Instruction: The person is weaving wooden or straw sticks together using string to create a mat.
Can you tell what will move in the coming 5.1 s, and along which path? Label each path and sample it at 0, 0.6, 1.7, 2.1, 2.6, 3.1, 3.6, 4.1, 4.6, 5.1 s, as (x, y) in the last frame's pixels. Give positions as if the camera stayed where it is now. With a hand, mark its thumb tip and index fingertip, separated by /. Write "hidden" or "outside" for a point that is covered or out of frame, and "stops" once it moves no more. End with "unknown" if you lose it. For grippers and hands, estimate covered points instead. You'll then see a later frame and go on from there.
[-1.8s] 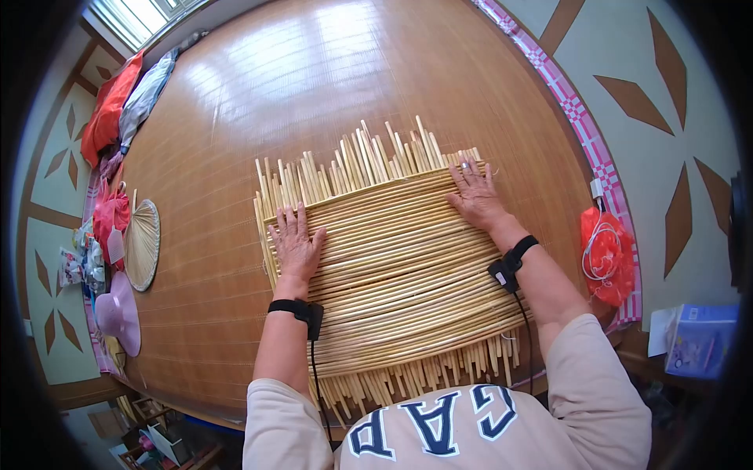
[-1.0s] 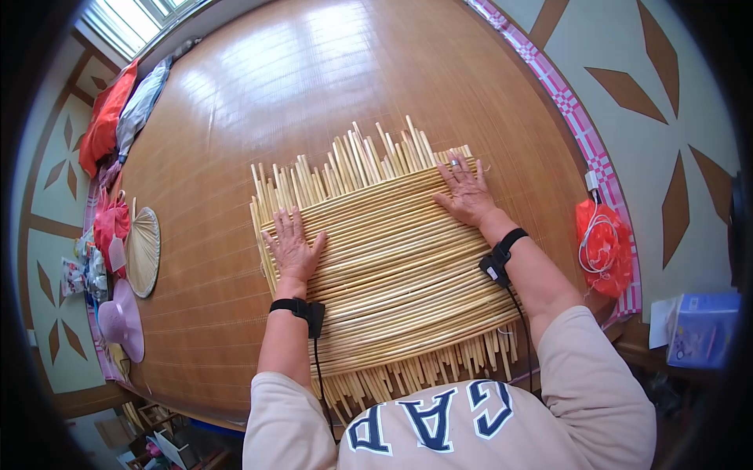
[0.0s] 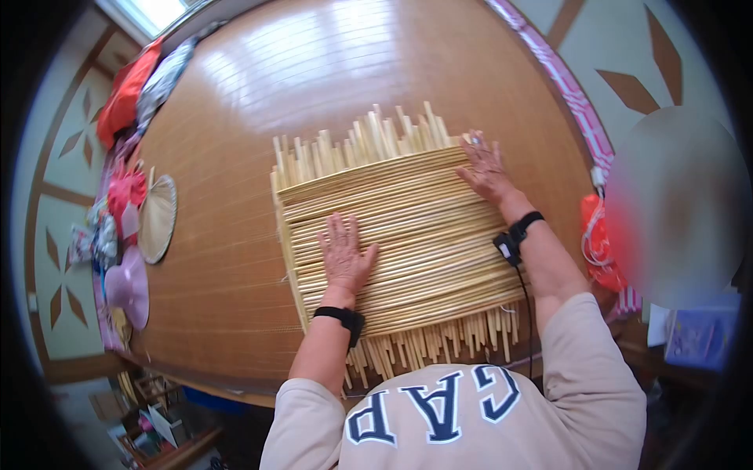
straw stick mat: (391, 242) (436, 245) (403, 261) (420, 254) (420, 244) (418, 240) (426, 238) (438, 236) (431, 241) (436, 261)
left hand: (375, 243)/(350, 213) (362, 247)/(338, 216) (309, 338)/(297, 319) (349, 311)/(329, 285) (383, 300)/(361, 271) (380, 282)/(355, 253) (390, 279)/(364, 251) unknown
right hand: (456, 168)/(462, 135) (541, 275)/(540, 253) (516, 290)/(529, 261) (521, 274)/(530, 245) (507, 284)/(522, 251) unknown

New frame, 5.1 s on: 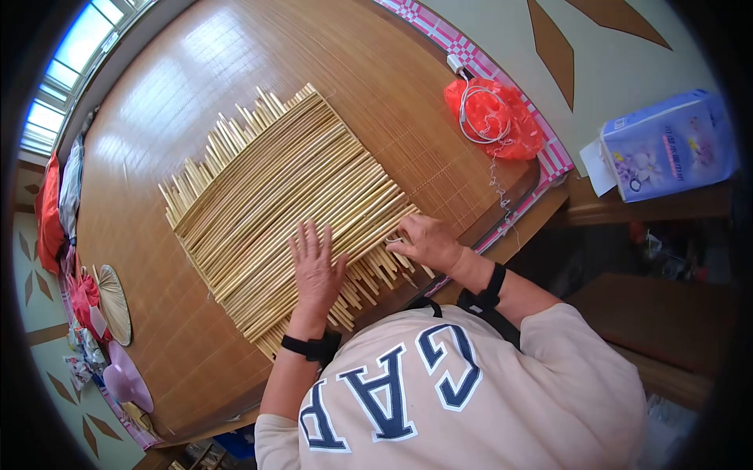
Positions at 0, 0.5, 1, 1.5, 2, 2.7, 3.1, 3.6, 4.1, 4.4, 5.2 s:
right hand: (394, 232)/(407, 222) (392, 243)/(400, 241) (398, 237)/(405, 235) (396, 246)/(401, 245) stops

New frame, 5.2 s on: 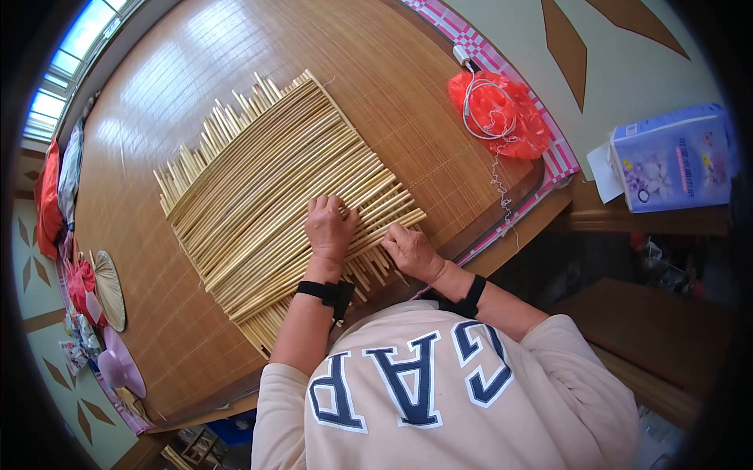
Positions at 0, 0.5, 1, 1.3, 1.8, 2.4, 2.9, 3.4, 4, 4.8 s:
left hand: (350, 206)/(342, 206) (359, 214)/(348, 208) (358, 214)/(348, 208) (370, 228)/(358, 214) (366, 222)/(353, 211) (380, 231)/(378, 201) (378, 223)/(371, 194) (365, 208)/(353, 178) (361, 193)/(341, 163) (379, 234)/(368, 175)
right hand: (384, 239)/(391, 237) (385, 238)/(391, 235) (386, 238)/(393, 234) (386, 236)/(392, 233) (389, 233)/(394, 233) (386, 231)/(393, 230) (384, 236)/(391, 231) (382, 234)/(391, 231) (384, 231)/(393, 230) (390, 224)/(395, 233)

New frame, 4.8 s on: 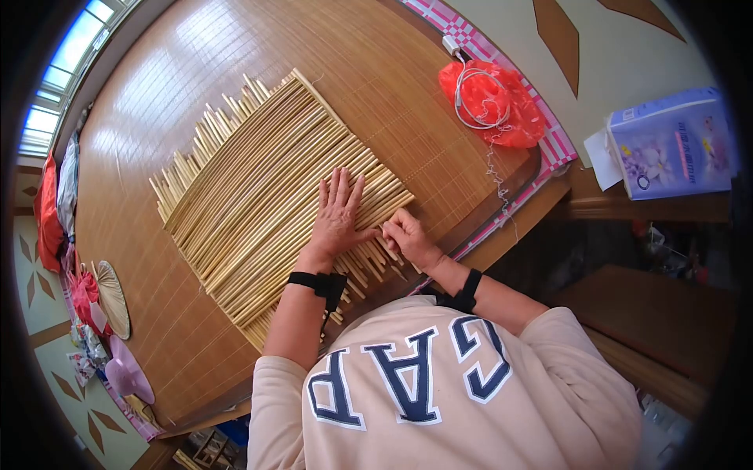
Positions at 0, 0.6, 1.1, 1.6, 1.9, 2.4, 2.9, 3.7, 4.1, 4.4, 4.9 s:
right hand: (385, 220)/(390, 229) (386, 224)/(392, 231) (384, 228)/(392, 233) (385, 228)/(390, 234) (385, 228)/(388, 234) (380, 242)/(384, 244) (380, 232)/(382, 236) (377, 226)/(385, 233) stops

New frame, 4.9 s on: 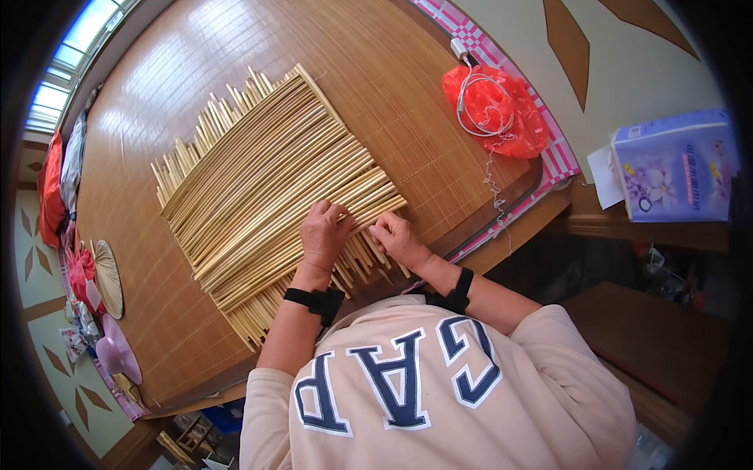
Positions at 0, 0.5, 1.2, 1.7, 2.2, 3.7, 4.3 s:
straw stick mat: (278, 193) (278, 193) (265, 196) (255, 201) (255, 203) (266, 203) (266, 203)
left hand: (351, 215)/(344, 212) (351, 217)/(342, 213) (323, 218)/(308, 196) (305, 224)/(272, 205) (265, 241)/(238, 229) (313, 258)/(313, 255) (360, 223)/(363, 230)
right hand: (371, 224)/(378, 232) (373, 224)/(379, 231) (373, 224)/(380, 232) (372, 221)/(379, 229) (371, 218)/(379, 226) (374, 220)/(379, 228) (367, 251)/(369, 248)

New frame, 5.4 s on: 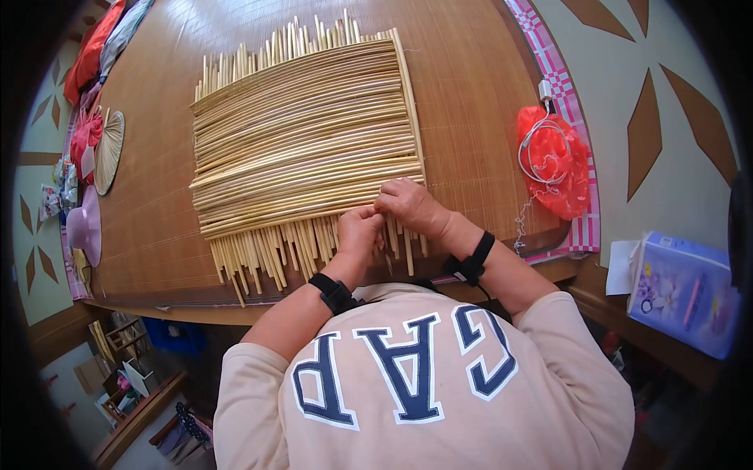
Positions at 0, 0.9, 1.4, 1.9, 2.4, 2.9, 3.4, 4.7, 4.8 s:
white binding string: (376, 208) (371, 210) (372, 205) (380, 209) (381, 213) (384, 211) (388, 209) stops
left hand: (383, 213)/(387, 214) (377, 209)/(376, 214) (379, 208)/(371, 207) (379, 208)/(374, 208) (381, 211)/(381, 213) (378, 208)/(374, 209) (380, 205)/(372, 204) stops
right hand: (384, 207)/(385, 204) (381, 210)/(365, 198) (384, 207)/(371, 192) (387, 203)/(382, 188) (388, 215)/(391, 211) (391, 210)/(393, 211) (396, 210)/(400, 209) (406, 209)/(410, 209) (406, 210)/(410, 208)

